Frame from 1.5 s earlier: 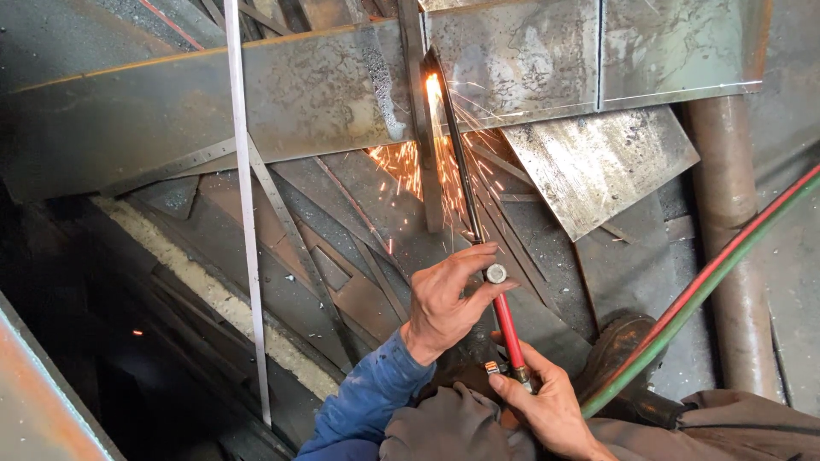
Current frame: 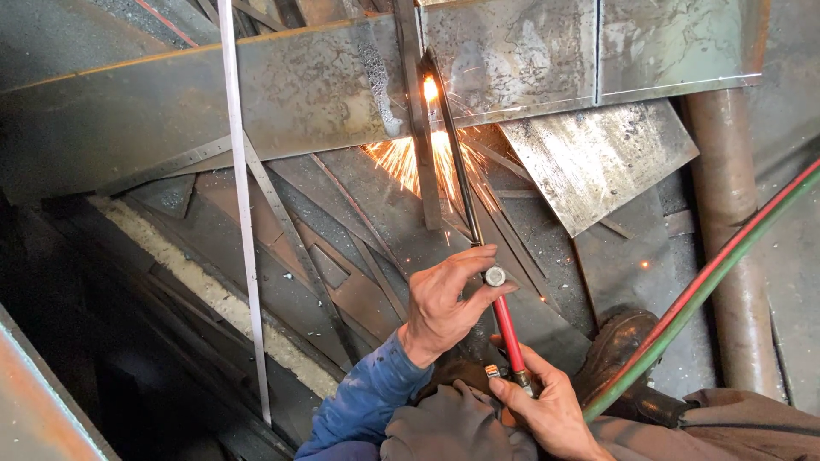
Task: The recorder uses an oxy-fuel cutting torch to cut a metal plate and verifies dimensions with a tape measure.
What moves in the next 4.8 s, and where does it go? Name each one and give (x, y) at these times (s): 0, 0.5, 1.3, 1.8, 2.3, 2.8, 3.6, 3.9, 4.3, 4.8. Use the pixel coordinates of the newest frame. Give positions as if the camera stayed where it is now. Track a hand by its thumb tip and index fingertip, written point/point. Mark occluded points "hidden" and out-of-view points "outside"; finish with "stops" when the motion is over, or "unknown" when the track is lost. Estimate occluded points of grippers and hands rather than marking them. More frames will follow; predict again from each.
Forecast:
right hand: (493, 385)/(493, 342) (493, 387)/(492, 344) (492, 388)/(492, 345) (493, 390)/(491, 347) (493, 390)/(492, 347) (493, 394)/(493, 350) (496, 399)/(495, 355) stops

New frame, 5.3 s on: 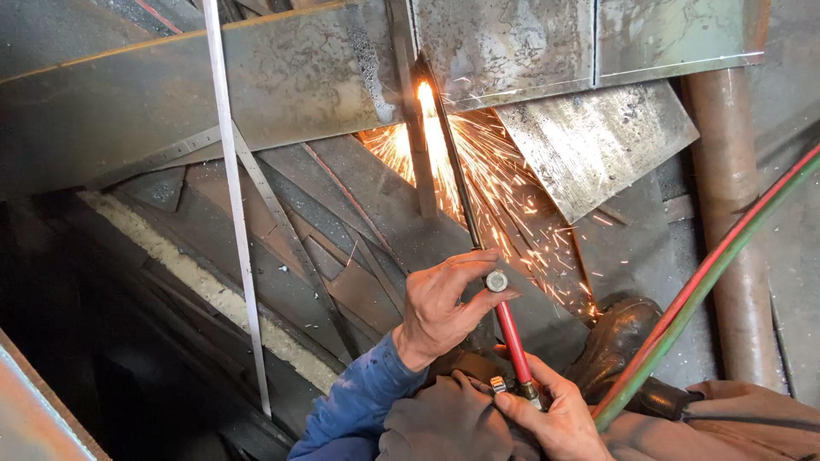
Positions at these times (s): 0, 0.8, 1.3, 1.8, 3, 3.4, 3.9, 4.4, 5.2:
right hand: (500, 400)/(498, 352) (500, 405)/(500, 355) (501, 405)/(501, 356) (503, 408)/(502, 359) (504, 410)/(502, 362) (505, 411)/(503, 360) (505, 411)/(503, 365) stops

